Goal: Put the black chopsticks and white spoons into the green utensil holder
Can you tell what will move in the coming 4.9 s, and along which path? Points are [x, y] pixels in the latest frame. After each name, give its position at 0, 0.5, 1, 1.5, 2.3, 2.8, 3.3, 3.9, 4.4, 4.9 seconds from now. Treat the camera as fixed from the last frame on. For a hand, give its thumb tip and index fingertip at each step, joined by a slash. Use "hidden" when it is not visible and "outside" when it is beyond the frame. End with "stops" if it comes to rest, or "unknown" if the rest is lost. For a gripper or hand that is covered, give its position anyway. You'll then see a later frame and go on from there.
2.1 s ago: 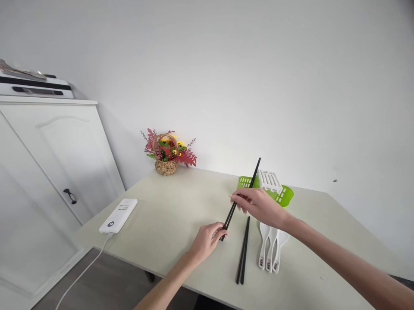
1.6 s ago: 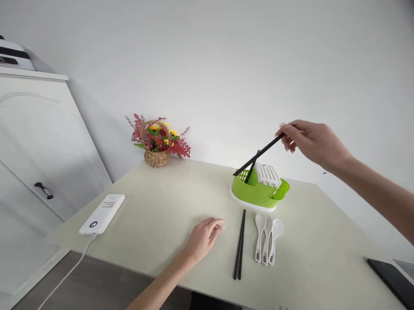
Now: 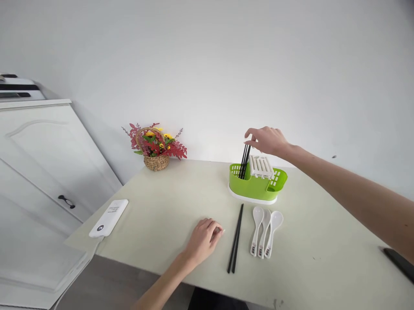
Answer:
pair of black chopsticks: [236, 239] [234, 233] [225, 212] [218, 200] [245, 139] [242, 162] stops
white spoon: [273, 232] [273, 232] [273, 232] [273, 232] [273, 232] [273, 232] [273, 232] [271, 231] [286, 198] [240, 169]
left hand: [222, 232]/[222, 234] [234, 241]/[231, 242] [219, 223]/[218, 230] [217, 213]/[217, 213] [212, 202]/[212, 202] [214, 204]/[214, 206] [213, 205]/[213, 209] [212, 221]/[212, 226] [211, 221]/[211, 226] [209, 223]/[210, 228]
right hand: [246, 142]/[245, 138] [252, 169]/[247, 169] [248, 179]/[245, 179] [223, 180]/[225, 182] [252, 120]/[254, 127] [240, 149]/[242, 152] [248, 168]/[247, 169] [273, 213]/[271, 215] [296, 178]/[298, 182] [250, 164]/[244, 165]

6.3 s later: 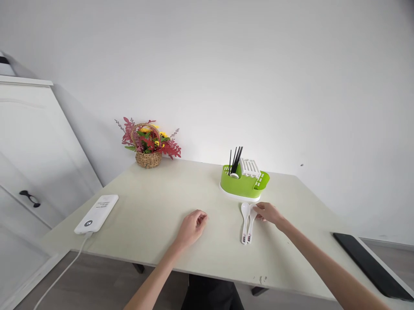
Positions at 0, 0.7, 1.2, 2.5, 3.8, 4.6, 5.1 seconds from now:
white spoon: [252, 222] [241, 156] [230, 169] [267, 171] stops
white spoon: [245, 221] [245, 221] [245, 221] [245, 221] [234, 151] [223, 168] [259, 168]
right hand: [251, 207]/[252, 208] [253, 146]/[249, 146] [231, 167]/[228, 167] [254, 195]/[252, 193] [244, 140]/[241, 139] [220, 173]/[222, 167] [228, 173]/[228, 161]

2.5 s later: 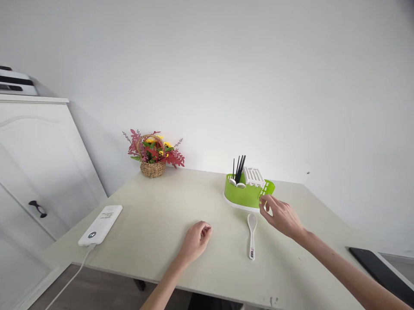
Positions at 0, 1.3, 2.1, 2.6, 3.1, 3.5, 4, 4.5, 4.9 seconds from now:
green utensil holder: [248, 191] [248, 191] [248, 191] [248, 191] [248, 193] [263, 192] [275, 192] stops
white spoon: [252, 234] [238, 161] [228, 178] [266, 180] stops
right hand: [261, 206]/[259, 204] [248, 150]/[245, 149] [225, 183]/[227, 176] [233, 183]/[233, 170] [247, 194]/[245, 172] [267, 191]/[265, 172] [282, 190]/[280, 172] [283, 182]/[279, 168] [274, 166]/[281, 160]

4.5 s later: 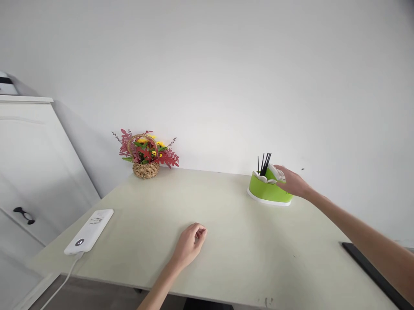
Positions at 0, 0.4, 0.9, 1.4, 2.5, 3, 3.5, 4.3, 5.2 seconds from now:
pair of black chopsticks: [265, 164] [265, 164] [252, 160] [258, 163] [267, 167] stops
pair of black chopsticks: [265, 164] [265, 164] [252, 160] [258, 163] [267, 167] stops
left hand: [206, 231]/[206, 237] [207, 229]/[207, 237] [208, 228]/[207, 236] [207, 230]/[207, 237] [185, 239]/[185, 223] [178, 242]/[181, 227] stops
right hand: [278, 181]/[274, 166] [269, 165]/[275, 158] [250, 157]/[257, 155] [259, 157]/[266, 152] [270, 256]/[263, 232] [275, 245]/[267, 225] [285, 203]/[287, 189] [287, 209]/[286, 194] [280, 208]/[278, 195]

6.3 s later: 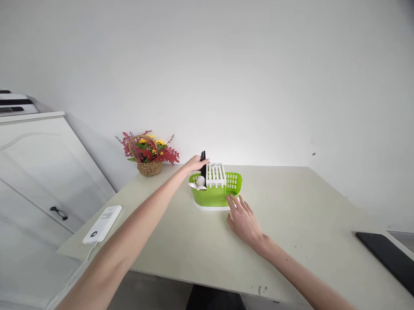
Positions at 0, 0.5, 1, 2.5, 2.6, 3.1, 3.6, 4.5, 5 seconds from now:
pair of black chopsticks: [203, 164] [180, 158] [152, 212] [150, 217] stops
pair of black chopsticks: [203, 164] [180, 158] [152, 212] [150, 217] stops
white spoon: [193, 185] [193, 185] [193, 185] [197, 187] [197, 188] [194, 185] [193, 183] [163, 201] [167, 213]
white spoon: [201, 185] [201, 185] [201, 185] [198, 185] [199, 185] [196, 183] [195, 181] [167, 203] [168, 213]
white spoon: [199, 184] [199, 184] [199, 184] [197, 186] [197, 186] [195, 184] [194, 182] [165, 202] [168, 213]
left hand: [213, 160]/[207, 164] [166, 142]/[171, 146] [168, 185]/[167, 183] [207, 196]/[205, 184] [206, 196]/[204, 185] [203, 190]/[199, 183] [201, 179]/[199, 178] [167, 186]/[164, 191] [180, 200]/[169, 201]
right hand: [234, 213]/[225, 194] [235, 214]/[226, 194] [231, 216]/[225, 197] [228, 216]/[224, 203] stops

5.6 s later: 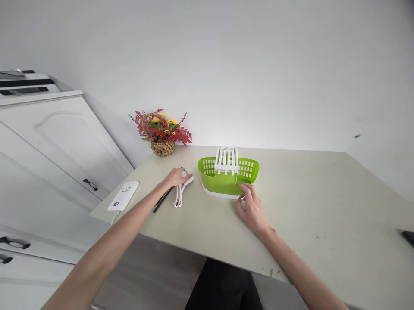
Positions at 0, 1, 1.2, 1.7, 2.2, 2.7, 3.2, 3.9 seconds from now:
green utensil holder: [227, 176] [227, 174] [228, 171] [207, 154] [193, 153] [189, 154] stops
left hand: [193, 176]/[186, 178] [251, 173]/[244, 155] [240, 164]/[243, 152] [207, 144]/[209, 134] [190, 142]/[192, 133] [175, 148]/[176, 140] [161, 184]/[160, 183] [160, 189]/[158, 190]
right hand: [241, 198]/[237, 185] [242, 199]/[236, 186] [242, 199]/[236, 184] [241, 198]/[237, 184] [241, 198]/[236, 187] [240, 200]/[236, 189] [245, 204]/[245, 197] [245, 206]/[245, 198]

